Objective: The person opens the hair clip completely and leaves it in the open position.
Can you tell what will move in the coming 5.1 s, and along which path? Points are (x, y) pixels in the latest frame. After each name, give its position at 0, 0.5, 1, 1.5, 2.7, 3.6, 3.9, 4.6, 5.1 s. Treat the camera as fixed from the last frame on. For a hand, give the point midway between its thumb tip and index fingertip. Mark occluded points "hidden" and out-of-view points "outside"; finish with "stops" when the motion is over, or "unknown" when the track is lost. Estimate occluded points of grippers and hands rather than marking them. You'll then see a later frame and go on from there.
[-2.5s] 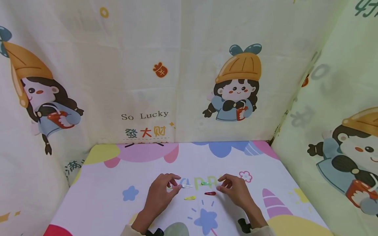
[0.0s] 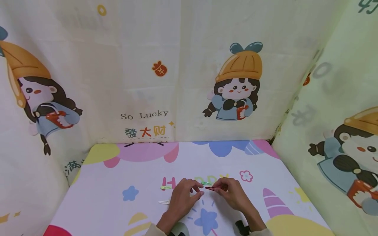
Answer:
right hand: (213, 191) (212, 191) (210, 189) (210, 186) (212, 183) (210, 184) (210, 184) (209, 188) (211, 191)

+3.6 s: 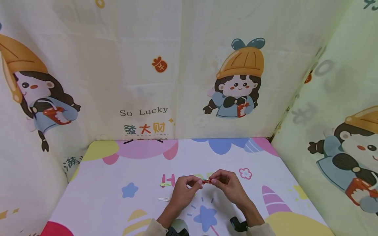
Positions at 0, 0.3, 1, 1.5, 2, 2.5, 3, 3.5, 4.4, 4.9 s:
red hair clip: (207, 182) (207, 181) (207, 182) (208, 186) (209, 189) stops
left hand: (203, 183) (202, 183) (204, 184) (205, 188) (206, 191) (206, 193) (206, 194) (205, 195) (200, 184) (200, 178)
right hand: (210, 182) (210, 182) (209, 186) (211, 188) (211, 191) (212, 193) (211, 194) (211, 194) (214, 184) (210, 181)

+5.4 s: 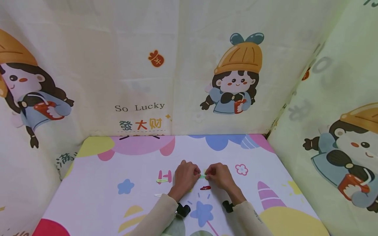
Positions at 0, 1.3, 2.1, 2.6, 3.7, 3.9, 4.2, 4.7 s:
green hair clip: (203, 176) (205, 171) (203, 165) (204, 165) (203, 163) (203, 164) (202, 168) (201, 171)
left hand: (200, 176) (202, 173) (200, 166) (201, 166) (201, 165) (201, 167) (201, 170) (201, 173)
right hand: (206, 178) (207, 174) (207, 167) (207, 168) (207, 164) (206, 165) (206, 170) (204, 172)

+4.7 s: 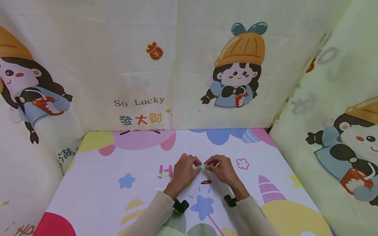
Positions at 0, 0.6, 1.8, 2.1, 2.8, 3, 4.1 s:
left hand: (201, 168) (201, 172) (199, 170) (196, 168) (180, 167) (178, 169) (181, 174)
right hand: (205, 168) (205, 172) (205, 173) (202, 171) (192, 170) (188, 171) (187, 173)

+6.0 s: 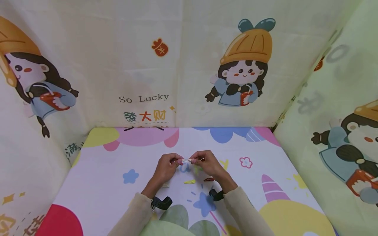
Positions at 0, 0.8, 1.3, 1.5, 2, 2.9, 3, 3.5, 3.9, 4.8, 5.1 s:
pale blue-white hair clip: (186, 161) (186, 161) (186, 160) (187, 160) (188, 164) (188, 167) stops
left hand: (182, 162) (182, 163) (183, 161) (183, 160) (186, 165) (186, 169) (186, 169) (186, 170) (186, 170) (185, 175) (186, 180)
right hand: (189, 163) (189, 163) (189, 161) (189, 162) (190, 164) (191, 167) (190, 168) (190, 168) (191, 169) (195, 174) (195, 179)

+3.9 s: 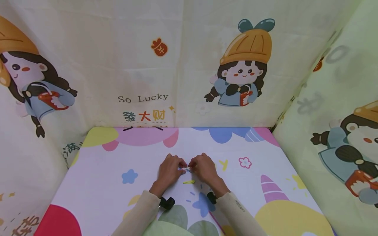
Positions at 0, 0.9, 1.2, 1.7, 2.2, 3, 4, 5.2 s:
yellow hair clip: (189, 182) (189, 182) (189, 182) (190, 182) (190, 181) (188, 173) stops
left hand: (185, 170) (184, 175) (185, 180) (185, 183) (185, 183) (184, 176) stops
right hand: (190, 169) (194, 174) (194, 179) (192, 183) (192, 183) (191, 176) stops

